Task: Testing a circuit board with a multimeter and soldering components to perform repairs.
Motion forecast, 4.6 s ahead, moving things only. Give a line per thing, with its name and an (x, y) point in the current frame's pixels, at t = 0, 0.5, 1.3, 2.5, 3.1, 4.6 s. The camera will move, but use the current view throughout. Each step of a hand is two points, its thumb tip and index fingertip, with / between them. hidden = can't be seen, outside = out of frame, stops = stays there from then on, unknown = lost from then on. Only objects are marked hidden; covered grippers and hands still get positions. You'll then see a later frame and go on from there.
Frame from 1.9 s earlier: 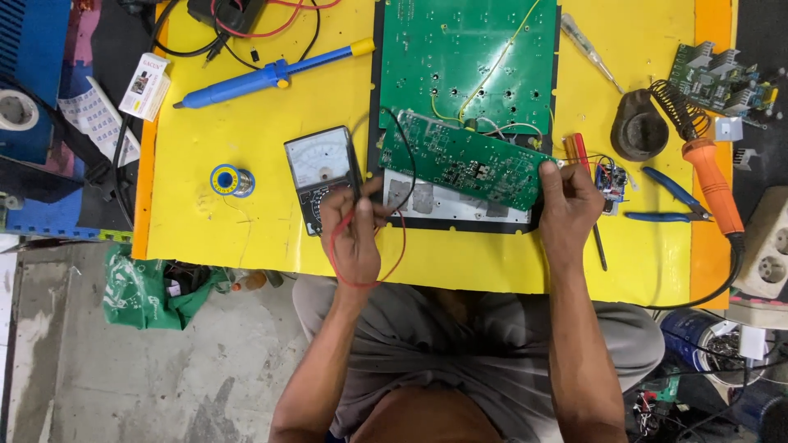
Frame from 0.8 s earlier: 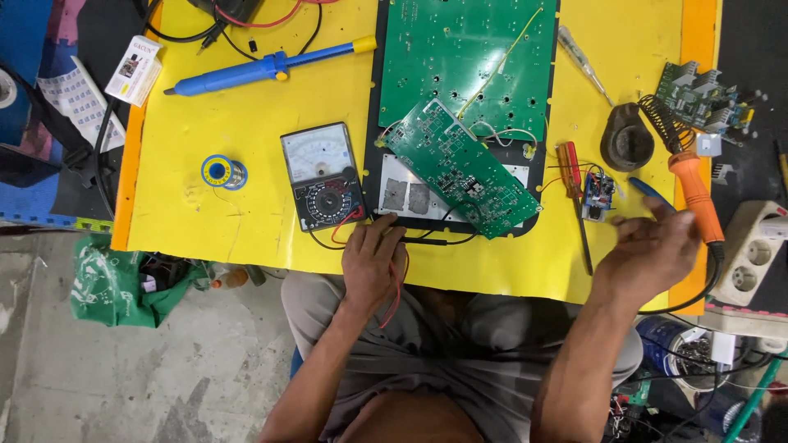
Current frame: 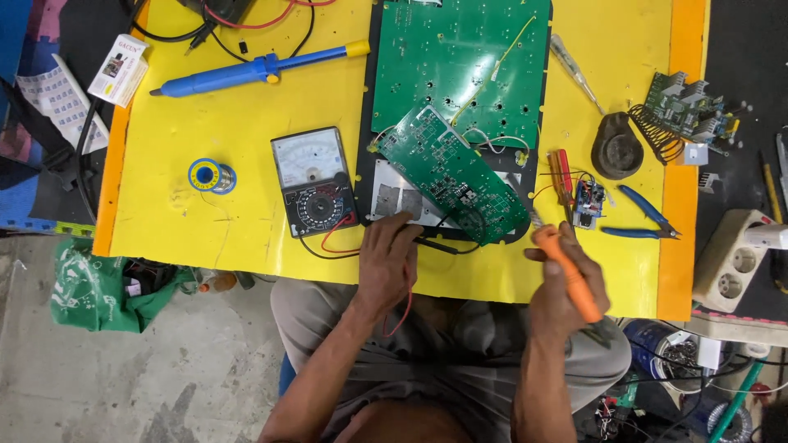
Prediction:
orange soldering iron: (557, 255) (528, 244) (529, 243) (529, 249) (524, 249) (524, 264)
left hand: (413, 238)/(424, 226) (425, 233)/(431, 228) (424, 233)/(434, 228) (425, 237)/(436, 225) stops
right hand: (550, 259)/(565, 244) (528, 248)/(533, 232) (530, 249)/(534, 234) (530, 255)/(534, 238) (525, 254)/(528, 237) (527, 265)/(530, 252)

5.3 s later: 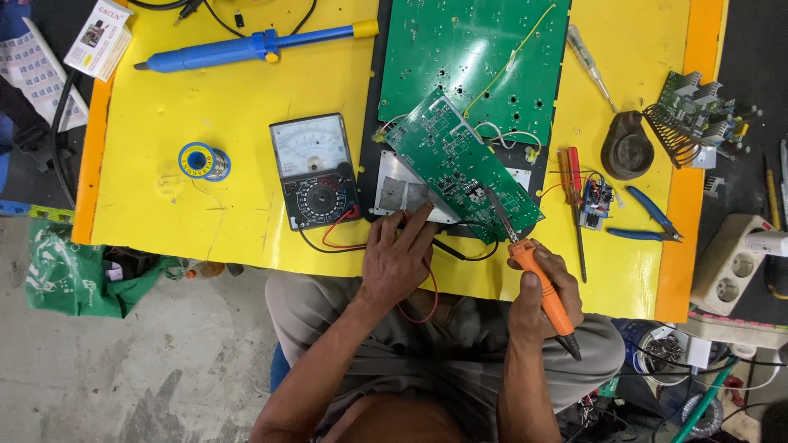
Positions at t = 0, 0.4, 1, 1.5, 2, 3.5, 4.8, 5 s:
small green circuit board: (462, 165) (462, 165) (462, 165) (460, 167) (462, 166) (484, 178) (477, 173) (477, 173)
orange soldering iron: (531, 267) (531, 256) (528, 260) (542, 231) (541, 226) (564, 240) (570, 259) (563, 270)
black multimeter probe: (448, 249) (448, 249) (448, 249) (448, 249) (448, 249) (439, 209) (431, 208) (430, 205)
left hand: (429, 235)/(442, 220) (429, 232)/(439, 220) (433, 234)/(447, 208) (435, 232)/(448, 209) (443, 237)/(454, 211) (453, 198)/(447, 184) (447, 201)/(440, 182) (448, 202)/(440, 182)
right hand: (534, 271)/(539, 258) (518, 264)/(537, 247) (525, 272)/(533, 253) (515, 236)/(544, 218) (512, 232)/(545, 216) (535, 243)/(570, 231) (551, 266)/(577, 250) (552, 277)/(563, 261)

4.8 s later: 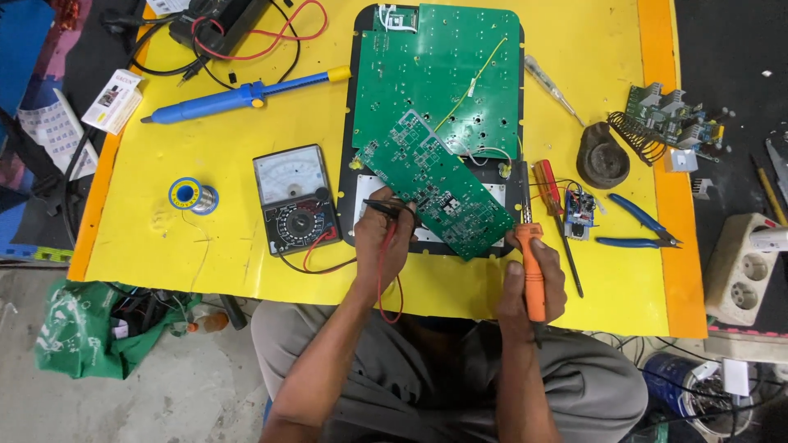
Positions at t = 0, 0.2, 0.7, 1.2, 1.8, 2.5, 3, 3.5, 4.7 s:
orange soldering iron: (531, 251) (521, 261) (493, 261) (481, 264) (479, 261) (471, 260) (444, 273) (440, 275) (470, 286)
left hand: (409, 209)/(402, 192) (411, 210)/(402, 192) (411, 212)/(401, 187) (413, 212)/(402, 187) (414, 210)/(401, 186) (414, 211)/(404, 187) (412, 204)/(407, 199) (412, 206)/(408, 204) (414, 205)/(410, 207)
right hand: (514, 260)/(535, 242) (514, 269)/(524, 254) (493, 260)/(495, 248) (479, 268)/(482, 256) (478, 266)/(483, 255) (471, 264)/(475, 253) (453, 274)/(447, 268) (451, 277)/(443, 267) (464, 289)/(473, 277)

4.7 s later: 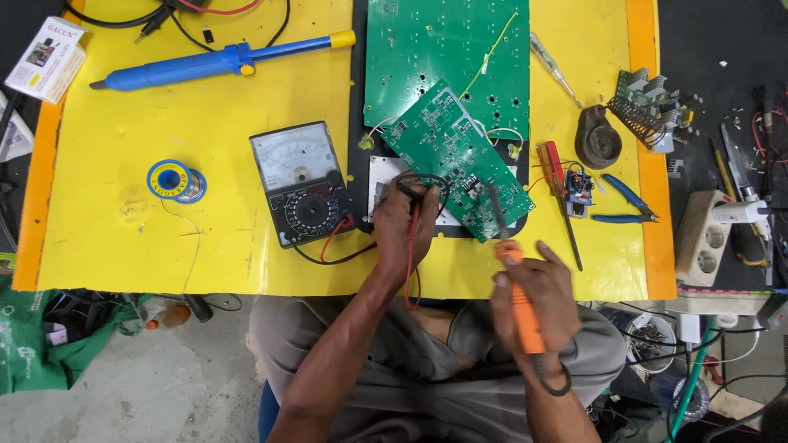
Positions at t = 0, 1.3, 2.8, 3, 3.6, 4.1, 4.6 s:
orange soldering iron: (515, 271) (675, 176) stops
black multimeter probe: (416, 193) (415, 193) (533, 204) (528, 204) (524, 204) stops
red multimeter probe: (415, 217) (416, 218) (423, 200) (433, 192) (438, 196) stops
left hand: (437, 189)/(431, 191) (440, 191)/(423, 181) (446, 175)/(440, 161) (458, 183)/(449, 176) (462, 187)/(458, 179) stops
right hand: (495, 274)/(503, 262) (516, 229)/(531, 217) (498, 189)/(505, 178) (497, 189)/(499, 184) stops

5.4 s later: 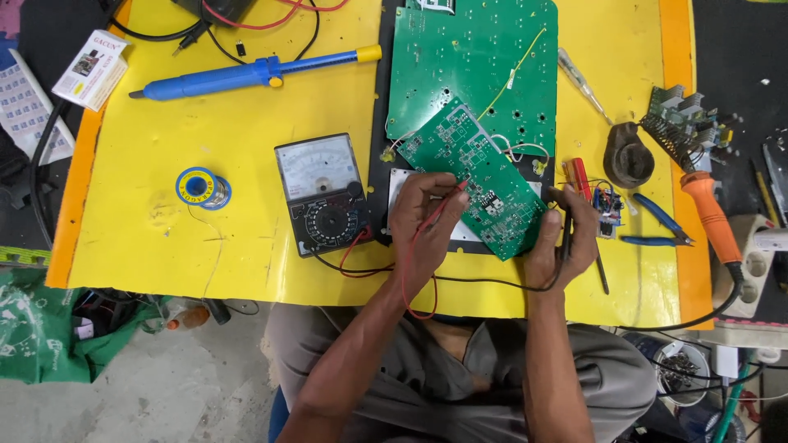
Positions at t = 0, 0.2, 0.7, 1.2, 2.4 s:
right hand: (552, 210)/(563, 188) (538, 205)/(546, 184) stops

